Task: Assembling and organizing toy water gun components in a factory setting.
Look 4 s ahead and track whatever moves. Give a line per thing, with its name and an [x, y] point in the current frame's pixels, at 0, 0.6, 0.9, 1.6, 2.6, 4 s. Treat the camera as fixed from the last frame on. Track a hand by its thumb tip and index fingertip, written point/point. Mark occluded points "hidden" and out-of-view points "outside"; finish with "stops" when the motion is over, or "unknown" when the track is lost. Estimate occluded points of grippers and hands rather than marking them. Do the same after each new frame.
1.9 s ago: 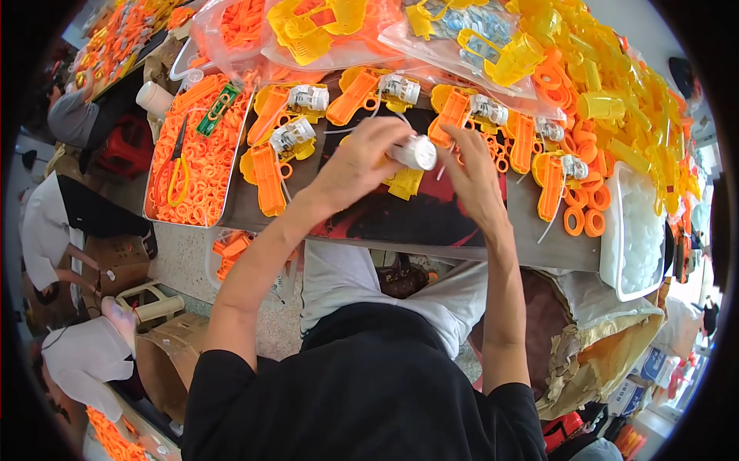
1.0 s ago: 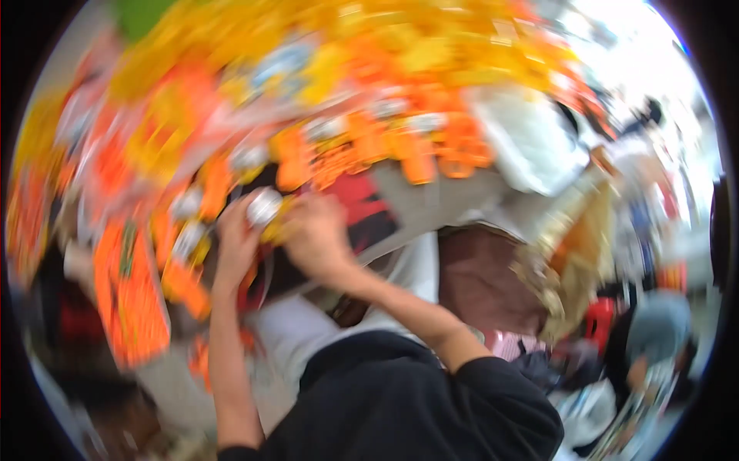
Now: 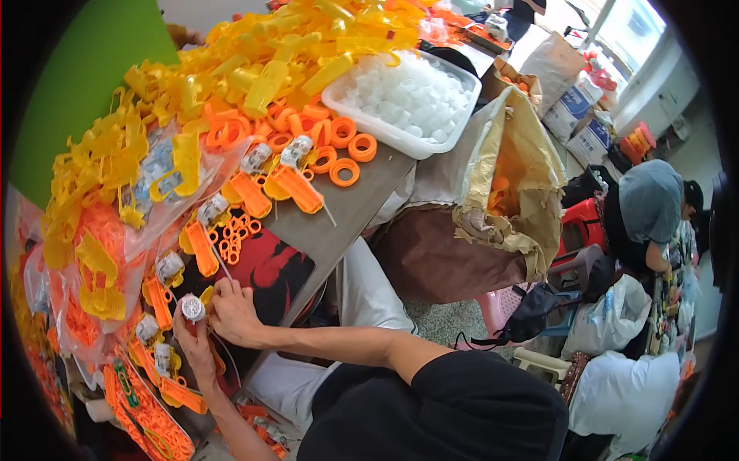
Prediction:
yellow toy gun assembly with white motor and orange grip: [197, 309] [212, 302] [214, 296] [201, 308] [221, 305] [214, 301]
left hand: [200, 314]/[184, 298] [212, 304]/[189, 288] [211, 302]/[190, 284] [203, 311]/[191, 287] [228, 309]/[215, 296] [222, 306]/[208, 311]
right hand: [215, 313]/[216, 305] [230, 314]/[224, 301] [240, 308]/[213, 275] [225, 316]/[193, 266] [250, 270]/[242, 251] [248, 320]/[231, 315]

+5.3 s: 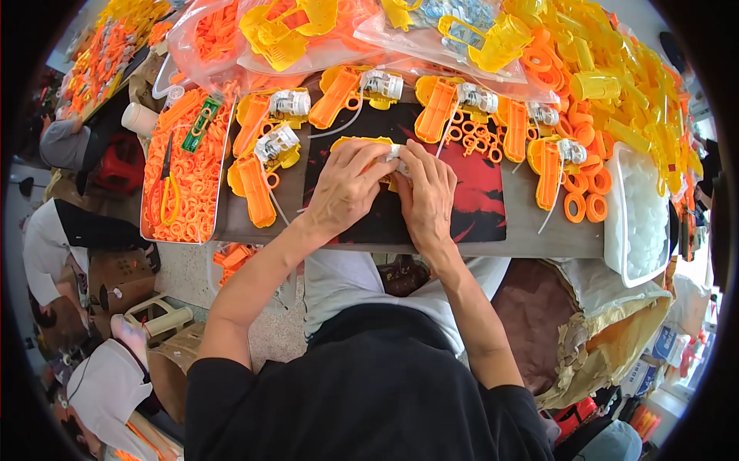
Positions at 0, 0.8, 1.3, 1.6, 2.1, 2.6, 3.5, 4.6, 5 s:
yellow toy gun assembly with white motor and orange grip: [390, 158] [355, 121] [349, 125] stops
yellow toy gun half shell: hidden hidden hidden hidden hidden hidden outside [388, 179] [361, 173]
left hand: [379, 177]/[395, 162] [346, 152]/[345, 117] [428, 171]/[436, 129] [437, 175]/[436, 127] [437, 179]/[438, 127] [442, 178]/[441, 128] [444, 186]/[444, 131] [376, 212]/[379, 185] [338, 210]/[350, 188]
right hand: [400, 176]/[405, 150] [397, 164]/[402, 144] [517, 144]/[519, 131] [569, 53]/[572, 44] [537, 22]/[548, 29] [516, 13]/[513, 1] outside [384, 253]/[385, 225] [406, 150]/[408, 147]

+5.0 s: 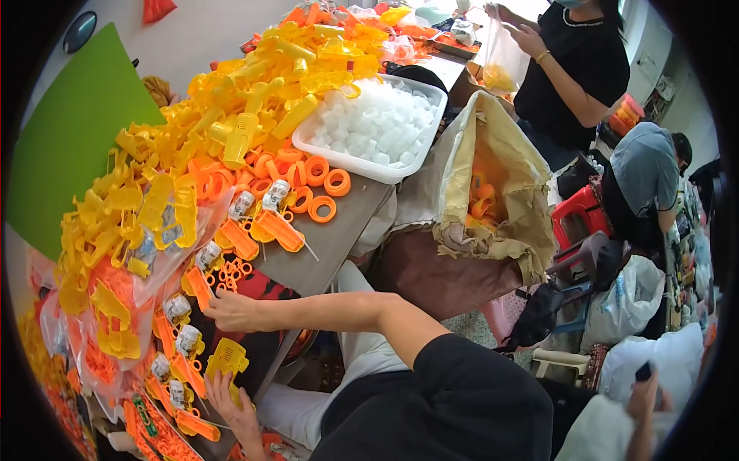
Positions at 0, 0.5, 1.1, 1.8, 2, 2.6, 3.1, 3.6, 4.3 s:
yellow toy gun half shell: [226, 362] [234, 332] [220, 325] [222, 314] [223, 314] [216, 329] [216, 329] [224, 320] [226, 362]
white motor unit with wired orange grip: hidden hidden hidden hidden [260, 439] outside [255, 394] [256, 311] [265, 320]
left hand: [239, 392]/[228, 376] [241, 371]/[229, 355] [256, 401]/[249, 395] [265, 411]/[250, 415] [262, 411]/[252, 415] outside [235, 410]/[247, 391] [217, 328]/[200, 323] [225, 377]/[211, 364]
right hand: [225, 324]/[224, 321] [177, 318]/[162, 294] [245, 318]/[230, 308] [248, 304]/[231, 298] [249, 303]/[231, 299] [243, 342]/[227, 342] [256, 377]/[251, 382] [243, 310]/[240, 305] [245, 314]/[244, 312]

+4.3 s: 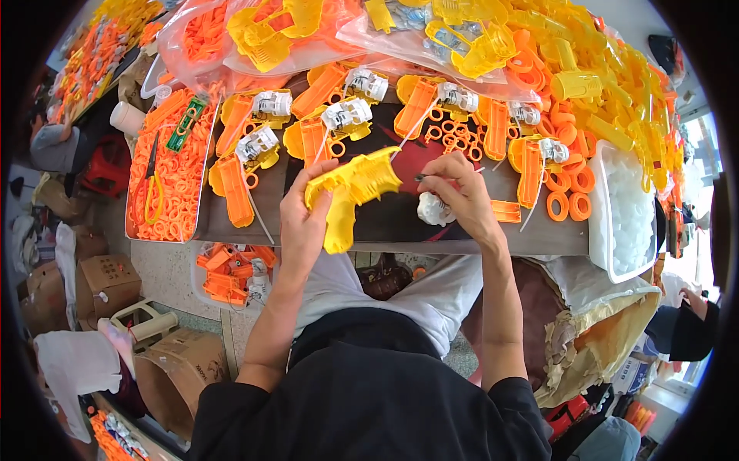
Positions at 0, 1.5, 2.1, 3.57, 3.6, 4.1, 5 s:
yellow toy gun half shell: [352, 184] [416, 164] [400, 154] [394, 156] [394, 156] [372, 147] [384, 151]
white motor unit with wired orange grip: [435, 207] [443, 199] [440, 189] [425, 163] [424, 163] [414, 167] [399, 173]
left hand: [332, 195]/[335, 168] [394, 164]/[402, 148] [400, 169]/[395, 162] [384, 185]/[377, 145] [383, 182]/[379, 144] [370, 177]/[368, 145] [354, 175]/[356, 145]
right hand: [430, 181]/[428, 177] [425, 184]/[429, 181] [460, 193]/[474, 171] [433, 149]/[432, 137] [430, 150]/[428, 138] [390, 159]/[387, 149] [388, 195]/[410, 152]

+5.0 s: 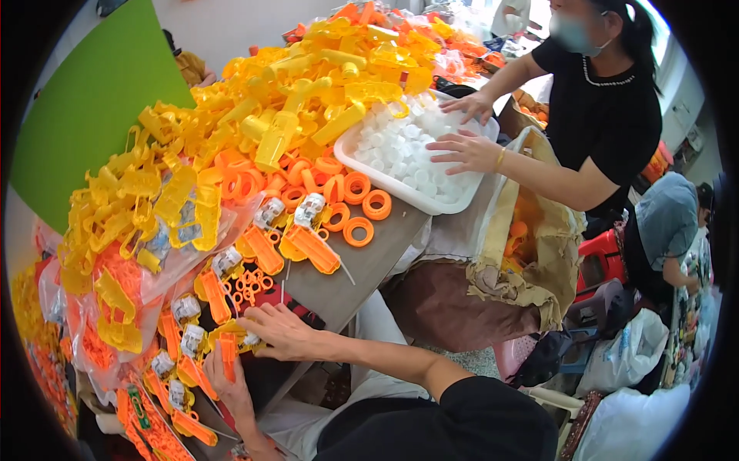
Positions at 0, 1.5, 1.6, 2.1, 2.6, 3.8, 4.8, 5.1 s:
yellow toy gun half shell: [230, 334] [245, 338] [242, 339] [255, 333] [258, 338] [255, 343] [250, 338] [248, 341]
white motor unit with wired orange grip: [251, 337] [253, 321] [252, 322] [234, 324] [247, 336] [238, 337] [240, 325] [242, 323]
left hand: [235, 362]/[216, 345] [244, 359]/[236, 351] [240, 354]/[230, 343] [247, 334]/[229, 311] [246, 344]/[233, 324] [243, 345]/[230, 325] [245, 338]/[237, 311] [242, 336]/[231, 313]
right hand: [260, 354]/[239, 321] [264, 310]/[268, 310] [263, 311]/[269, 309] [285, 326]/[276, 312] [266, 377]/[268, 369] [268, 359]/[243, 319] [265, 345]/[239, 295] [258, 347]/[239, 294]

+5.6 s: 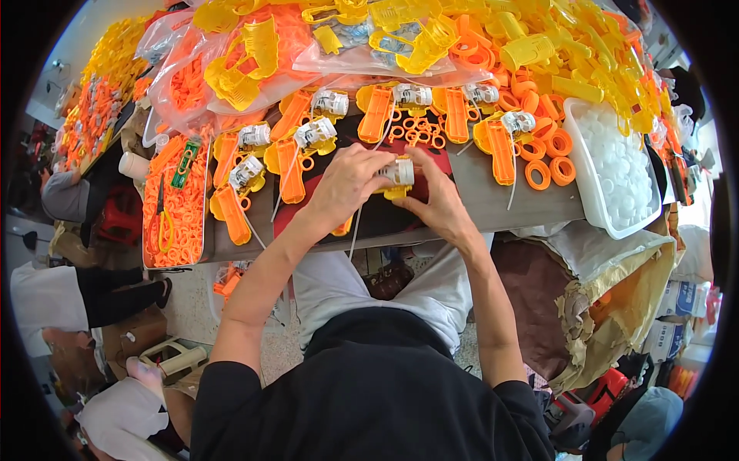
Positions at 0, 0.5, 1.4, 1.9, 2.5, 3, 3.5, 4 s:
yellow toy gun half shell: [390, 188] [383, 188] [380, 191] [372, 187] [368, 181] [368, 179] stops
small orange trigger ring: hidden hidden hidden hidden [423, 194] [383, 211] [375, 195] [375, 200]
left hand: [383, 174]/[387, 159] [377, 188]/[373, 180] [369, 187]/[383, 174] [381, 217]/[372, 184] [365, 198]/[357, 191] [363, 190]/[355, 180] [370, 187]/[358, 176] [371, 188]/[359, 178]
right hand: [396, 202]/[408, 148] [399, 205]/[393, 173] [397, 191]/[396, 173] [408, 138]/[407, 131] [428, 194]/[431, 186] [389, 224]/[389, 208] [386, 216]/[376, 201] [392, 223]/[377, 205]

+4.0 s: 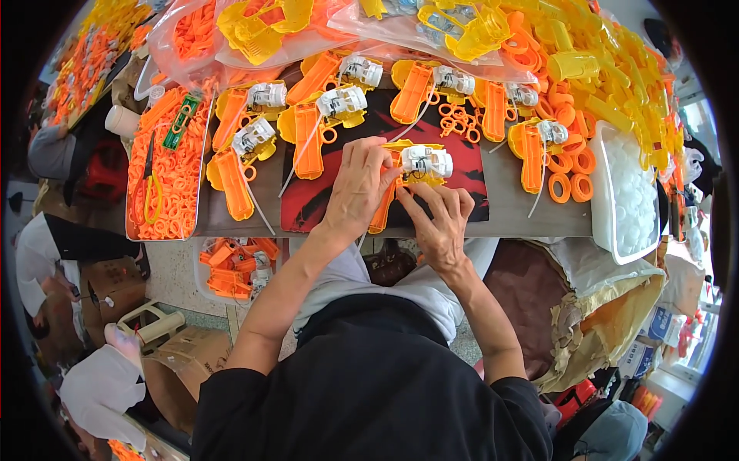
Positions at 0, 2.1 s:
yellow toy gun half shell: [398, 156] [498, 155]
white motor unit with wired orange grip: [426, 161] [517, 159]
small orange trigger ring: [401, 184] [494, 178]
left hand: [398, 171]/[388, 159] [457, 197]/[469, 166]
right hand: [413, 211]/[403, 191] [576, 74]/[575, 68]

